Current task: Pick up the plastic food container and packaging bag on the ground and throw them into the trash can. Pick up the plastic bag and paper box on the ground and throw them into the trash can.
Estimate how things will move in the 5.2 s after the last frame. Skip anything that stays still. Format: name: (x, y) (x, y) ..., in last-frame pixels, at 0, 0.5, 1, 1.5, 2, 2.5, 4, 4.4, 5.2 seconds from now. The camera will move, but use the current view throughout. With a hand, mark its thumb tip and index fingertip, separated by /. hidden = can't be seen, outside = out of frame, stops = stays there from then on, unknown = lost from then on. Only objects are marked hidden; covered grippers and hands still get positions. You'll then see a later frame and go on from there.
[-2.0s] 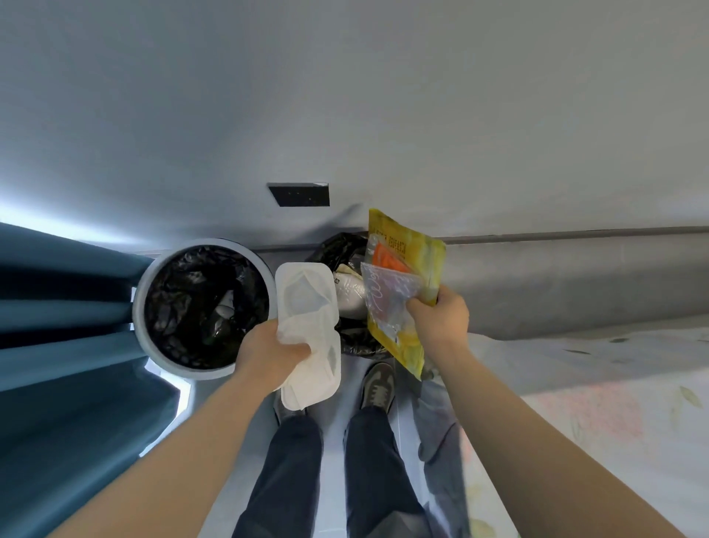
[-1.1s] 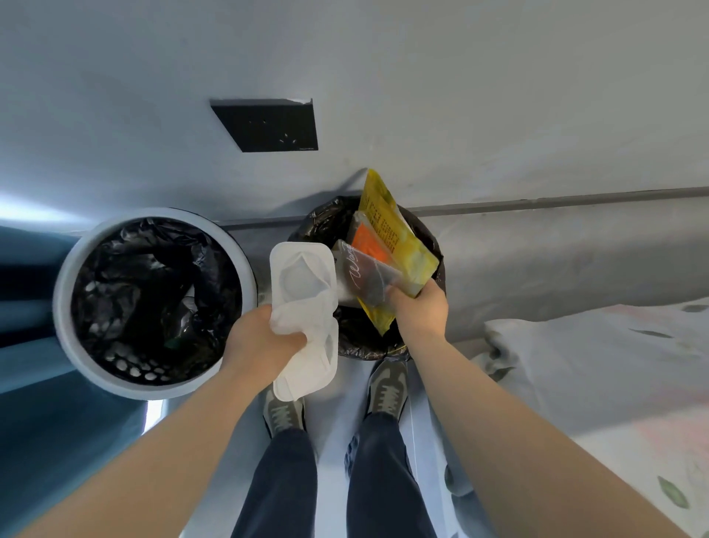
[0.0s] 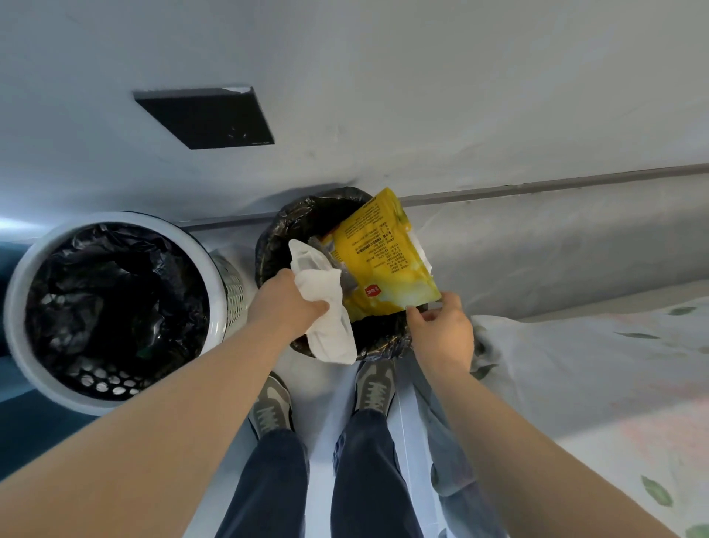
white plastic food container: (323, 301) (327, 284) (327, 299) (327, 299) (327, 299) (327, 299) hidden hidden hidden
left hand: (328, 300)/(297, 282) (325, 304)/(308, 284) (319, 336)/(308, 317) unknown
right hand: (414, 305)/(433, 297) (421, 315)/(433, 306) (439, 347)/(432, 323) unknown

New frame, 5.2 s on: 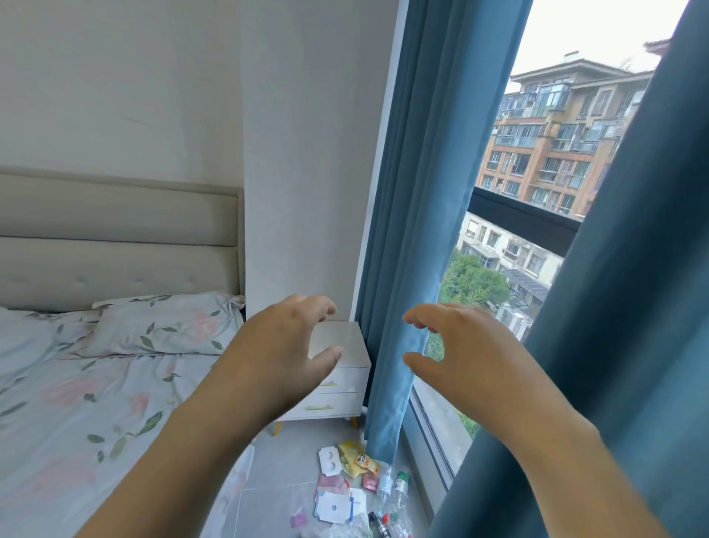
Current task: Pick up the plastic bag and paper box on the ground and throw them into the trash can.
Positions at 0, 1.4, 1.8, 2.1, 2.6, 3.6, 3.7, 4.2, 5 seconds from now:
white plastic bag with green print: (346, 531) (346, 531) (346, 531) (346, 531) (346, 531) outside outside (344, 530) (350, 524)
left hand: (346, 337)/(343, 298) (333, 481)/(329, 472) (315, 535)/(313, 525) outside outside outside outside outside outside/(292, 534)
right hand: (405, 345)/(396, 310) (375, 467)/(370, 459) (353, 527)/(350, 516) outside/(340, 528) outside outside outside (363, 533)/(366, 535) (366, 526)/(370, 530)

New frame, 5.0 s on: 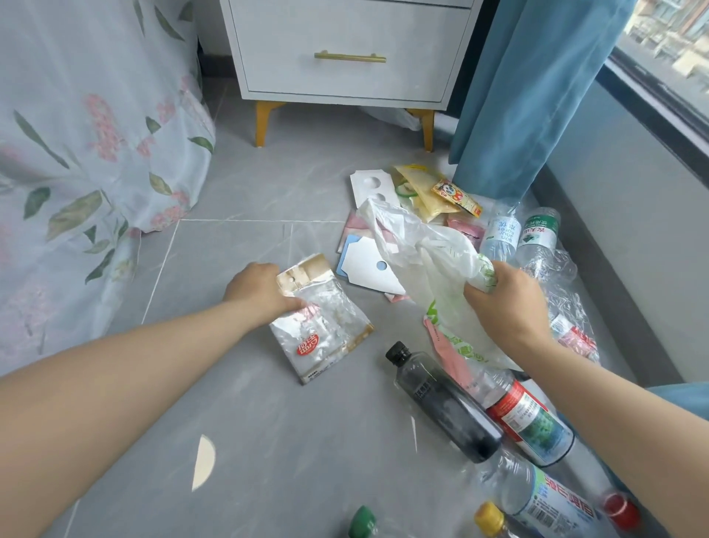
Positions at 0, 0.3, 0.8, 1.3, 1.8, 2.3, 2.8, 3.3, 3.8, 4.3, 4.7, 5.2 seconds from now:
white plastic bag with green print: (438, 272) (430, 280) (428, 281) (427, 284) (430, 287) (421, 287) (437, 264) (523, 95) hidden hidden hidden hidden
clear packet with brown cardboard edge and red logo: (319, 318) (328, 293) (329, 304) (331, 307) (334, 311) (325, 336) (318, 319) (378, 78) hidden hidden hidden hidden
left hand: (308, 302)/(278, 289) (314, 278)/(280, 264) (327, 300)/(290, 239) (327, 305)/(318, 256) (330, 303)/(326, 261) (319, 321)/(312, 311) (315, 308)/(306, 302) (363, 76)/(351, 76) unknown
right hand: (475, 286)/(491, 294) (470, 295)/(484, 305) (464, 294)/(478, 304) (460, 296)/(475, 306) (462, 298)/(477, 307) (462, 301)/(476, 310) (482, 281)/(499, 293) (599, 97)/(608, 93) unknown

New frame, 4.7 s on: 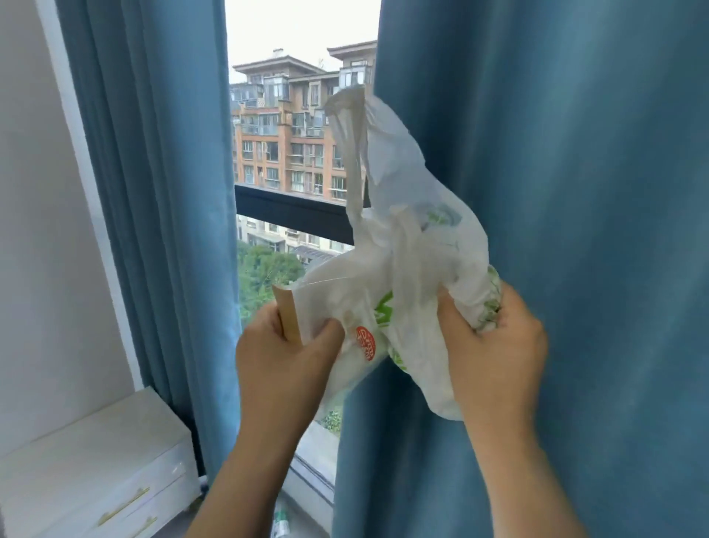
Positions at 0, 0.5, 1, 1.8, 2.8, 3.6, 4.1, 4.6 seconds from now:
white plastic bag with green print: (419, 255) outside hidden hidden hidden hidden hidden hidden
clear packet with brown cardboard edge and red logo: (336, 322) (617, 358) outside hidden hidden hidden hidden hidden
left hand: (332, 323)/(320, 322) (633, 363)/(615, 356) outside unknown
right hand: (442, 291)/(453, 306) outside unknown

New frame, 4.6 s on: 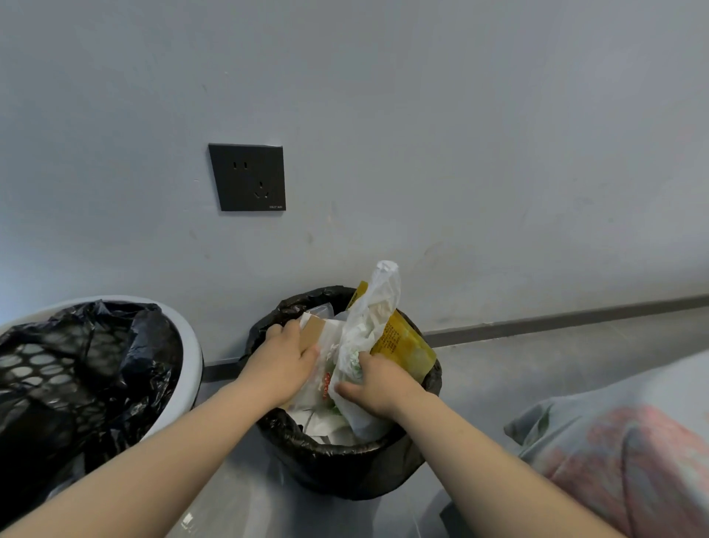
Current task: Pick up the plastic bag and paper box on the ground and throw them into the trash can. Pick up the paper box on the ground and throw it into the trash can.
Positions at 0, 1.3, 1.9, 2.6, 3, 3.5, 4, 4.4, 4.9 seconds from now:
white plastic bag with green print: (363, 349) (362, 387) (361, 372) (361, 372) (361, 372) hidden hidden hidden hidden
clear packet with brown cardboard edge and red logo: (316, 357) (316, 372) (312, 333) (312, 333) (312, 333) hidden hidden hidden hidden
left hand: (317, 341)/(302, 333) (321, 334)/(315, 299) (324, 254)/(320, 236) outside unknown
right hand: (337, 378)/(356, 366) (352, 360)/(355, 343) (359, 262)/(355, 241) outside unknown

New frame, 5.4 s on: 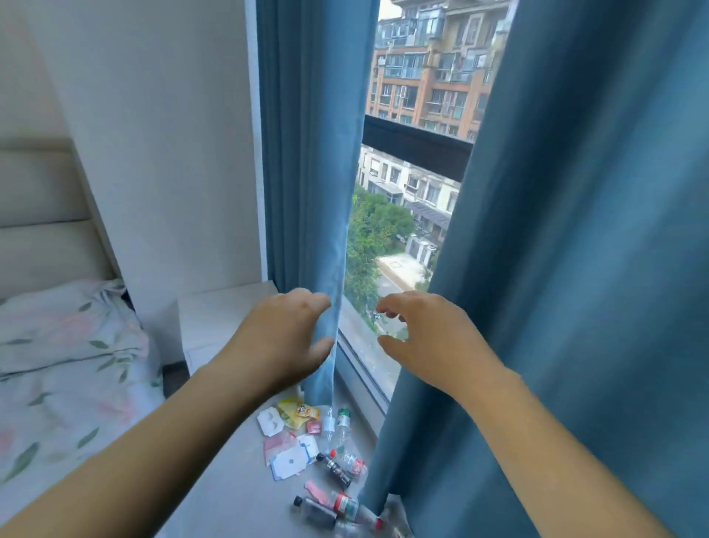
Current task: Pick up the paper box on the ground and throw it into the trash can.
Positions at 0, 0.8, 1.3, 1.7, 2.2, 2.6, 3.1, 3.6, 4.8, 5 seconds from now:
flat white and blue paper box with a hole: (289, 461) (289, 461) (289, 461) (289, 461) (289, 461) (282, 472) (283, 473) (274, 480) (255, 488) (253, 486)
white paper tray with square compartments: (308, 447) (308, 447) (308, 447) (308, 447) (308, 447) (308, 447) (308, 447) (308, 447) (295, 453) (294, 443)
left hand: (338, 331)/(330, 305) (289, 364)/(282, 363) (279, 412)/(277, 408) (268, 452)/(265, 448) (269, 482)/(262, 477) (281, 475)/(271, 454) (283, 480)/(275, 452) (274, 486)/(266, 476) (256, 494)/(246, 488) (255, 491)/(246, 487)
right hand: (380, 329)/(371, 303) (333, 368)/(327, 361) (318, 405)/(315, 396) (299, 443)/(298, 435) (302, 471)/(302, 464) (304, 471)/(304, 465) (305, 470)/(303, 462) (306, 470)/(305, 462) (288, 463)/(298, 442) (286, 452)/(294, 437)

